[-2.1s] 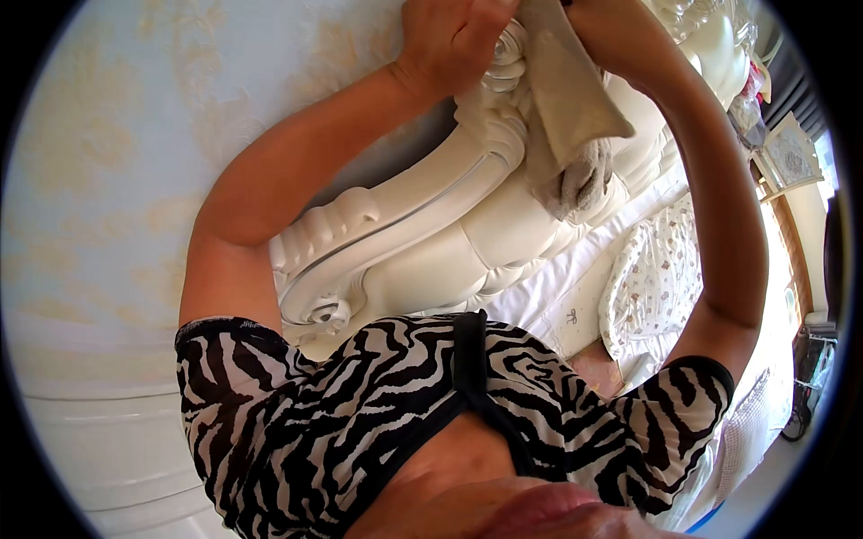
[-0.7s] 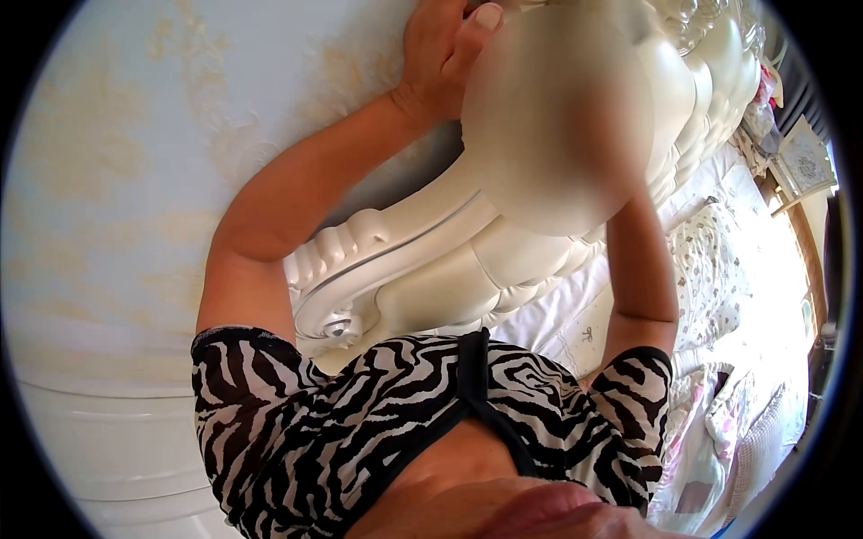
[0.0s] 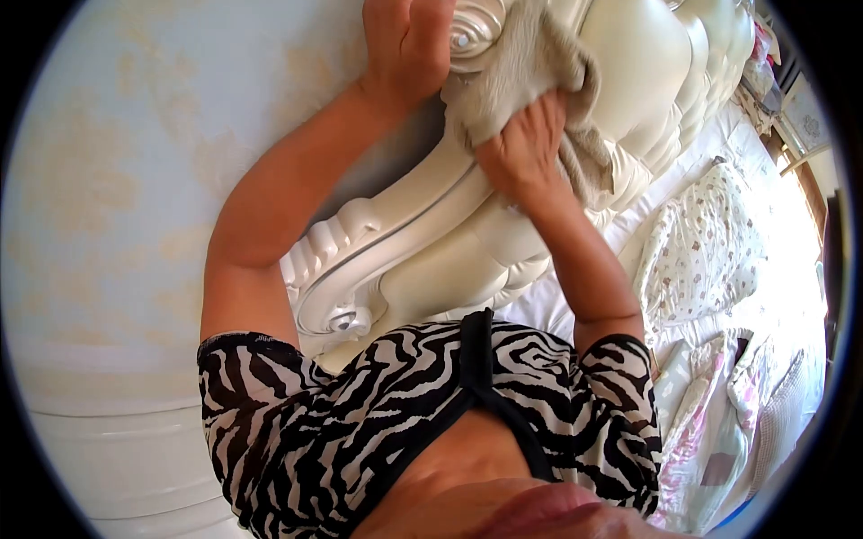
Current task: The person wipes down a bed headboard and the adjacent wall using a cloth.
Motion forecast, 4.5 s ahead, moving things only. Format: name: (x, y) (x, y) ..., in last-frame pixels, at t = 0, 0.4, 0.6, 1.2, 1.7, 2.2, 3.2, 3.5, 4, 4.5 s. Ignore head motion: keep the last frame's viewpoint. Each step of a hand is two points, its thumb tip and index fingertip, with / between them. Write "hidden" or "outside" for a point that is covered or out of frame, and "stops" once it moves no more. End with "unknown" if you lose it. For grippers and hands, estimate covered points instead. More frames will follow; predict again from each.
beige cleaning cloth: (537, 78) (611, 96) (515, 152) (522, 135) (504, 135) (370, 218) (339, 252) (238, 290) (305, 277) (252, 302)
left hand: outside outside outside (359, 219)/(374, 149) (278, 286)/(275, 253) (260, 301)/(239, 248) (278, 320)/(243, 293) (277, 321)/(249, 295) (256, 323)/(236, 302) (241, 348)/(210, 337)
right hand: (472, 105)/(476, 57) outside (452, 183)/(458, 147) (481, 158)/(494, 115) (479, 145)/(471, 127) (339, 287)/(355, 241) (320, 239)/(345, 236) (243, 329)/(262, 311) (296, 291)/(312, 271) (265, 338)/(262, 326)

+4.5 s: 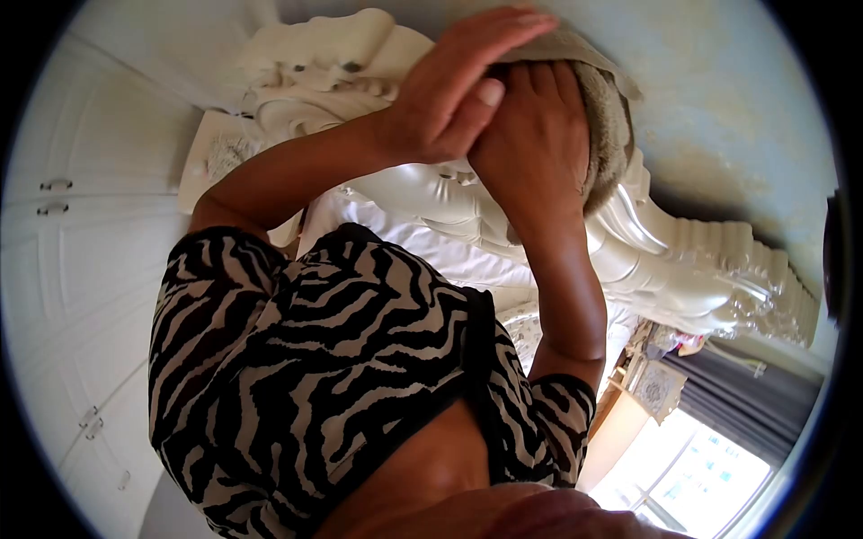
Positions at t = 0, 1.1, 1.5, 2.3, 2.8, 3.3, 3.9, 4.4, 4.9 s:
beige cleaning cloth: (597, 108) (307, 166) (266, 48) (346, 51) (274, 70) (284, 53) (290, 41) (308, 17) (321, 21)
left hand: (503, 81)/(544, 23) (258, 145)/(264, 128) (235, 50)/(229, 14) (465, 104)/(458, 71) outside (284, 69)/(269, 45) (297, 55)/(276, 59) (314, 45)/(293, 51) (342, 33)/(324, 29)
right hand: (483, 95)/(492, 81) (381, 212)/(377, 161) (636, 170)/(636, 137) (620, 170)/(631, 137) (620, 174)/(633, 138) (616, 179)/(640, 146) stops

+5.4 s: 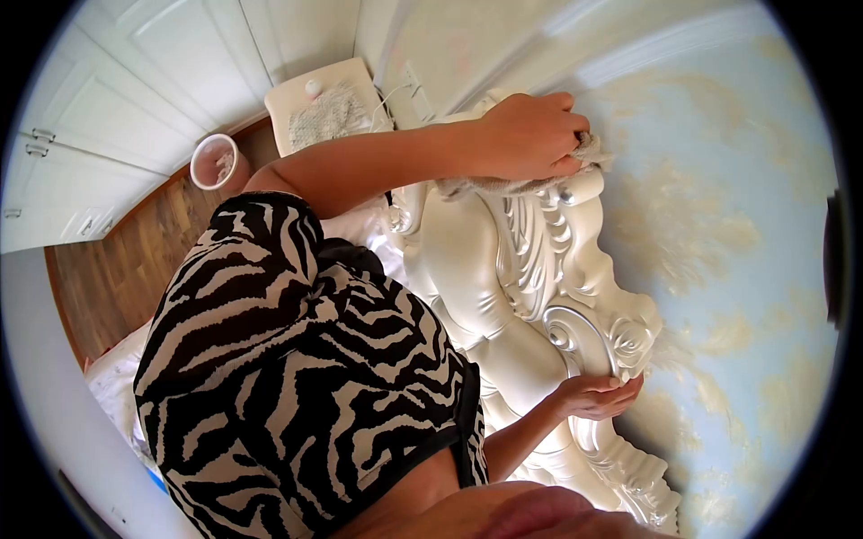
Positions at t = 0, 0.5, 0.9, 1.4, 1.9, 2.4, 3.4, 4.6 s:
beige cleaning cloth: (560, 168) (556, 182) (586, 261) (540, 285) (595, 420) (571, 479) (631, 500) hidden
left hand: (564, 169)/(545, 153) (551, 200)/(554, 178) (558, 241)/(581, 234) (504, 302)/(520, 285) (608, 410)/(610, 400) (633, 453)/(607, 448) (710, 326)/(733, 366) unknown
right hand: (621, 381)/(641, 370) (626, 383)/(644, 370) (627, 383)/(646, 373) (625, 383)/(645, 376) (569, 433)/(621, 423) (582, 512)/(595, 492) (630, 524)/(649, 504) unknown

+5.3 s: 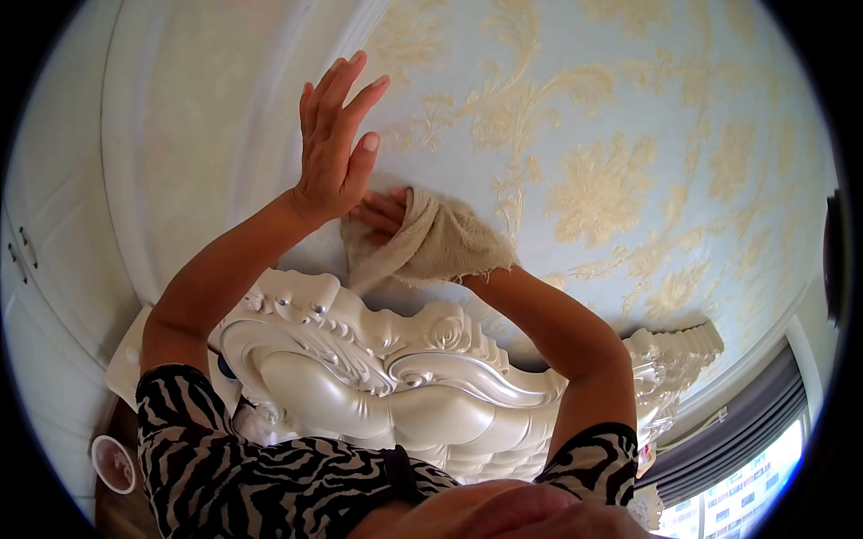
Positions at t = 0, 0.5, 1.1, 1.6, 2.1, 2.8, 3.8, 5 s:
beige cleaning cloth: (434, 243) (680, 153) (702, 227) (532, 338) (712, 261) (537, 338) outside (742, 243)
left hand: (364, 131)/(379, 82) (389, 118)/(412, 90) (401, 123)/(414, 90) (406, 126)/(433, 98) (410, 128)/(433, 98) (406, 126)/(429, 95) outside (743, 245)/(746, 227)
right hand: (417, 211)/(378, 198) (616, 84)/(642, 62) (668, 174)/(682, 158) (515, 321)/(506, 305) (705, 250)/(716, 260) (517, 336)/(521, 333) (641, 275)/(650, 257) (614, 360)/(614, 342)

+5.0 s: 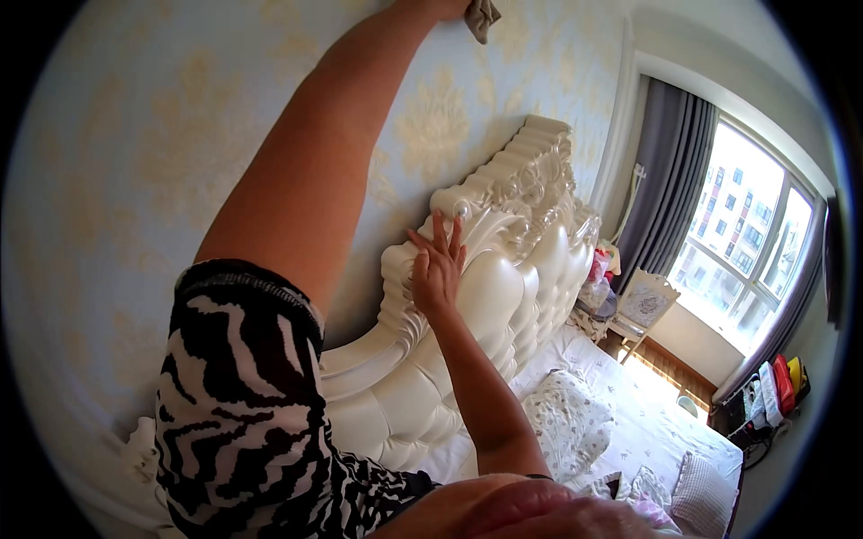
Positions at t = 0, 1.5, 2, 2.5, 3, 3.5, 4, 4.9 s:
beige cleaning cloth: (481, 18) hidden (419, 165) (320, 287) (230, 345) (228, 415) (311, 404) (290, 371)

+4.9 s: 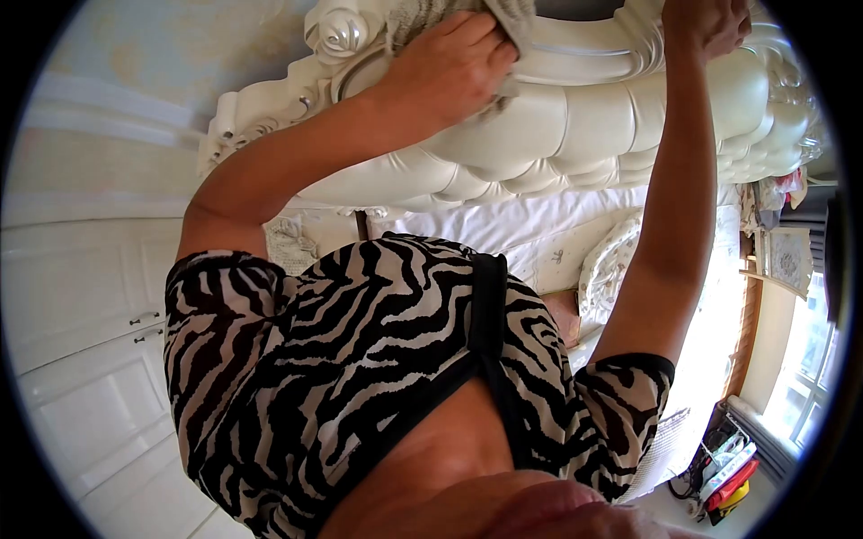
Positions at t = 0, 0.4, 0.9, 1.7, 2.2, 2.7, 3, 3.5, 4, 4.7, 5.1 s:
beige cleaning cloth: (465, 20) (445, 28) (424, 29) (427, 28) (388, 48) (405, 16) (407, 17) (388, 90) (356, 40) (328, 70) (289, 71)
left hand: (484, 71)/(504, 51) (439, 74)/(461, 51) (516, 63)/(514, 44) (486, 68)/(491, 45) (363, 93)/(380, 44) (461, 53)/(458, 45) (459, 69)/(469, 32) (349, 36)/(390, 4) (364, 17)/outside (334, 86)/(317, 28) (305, 113)/(311, 76)

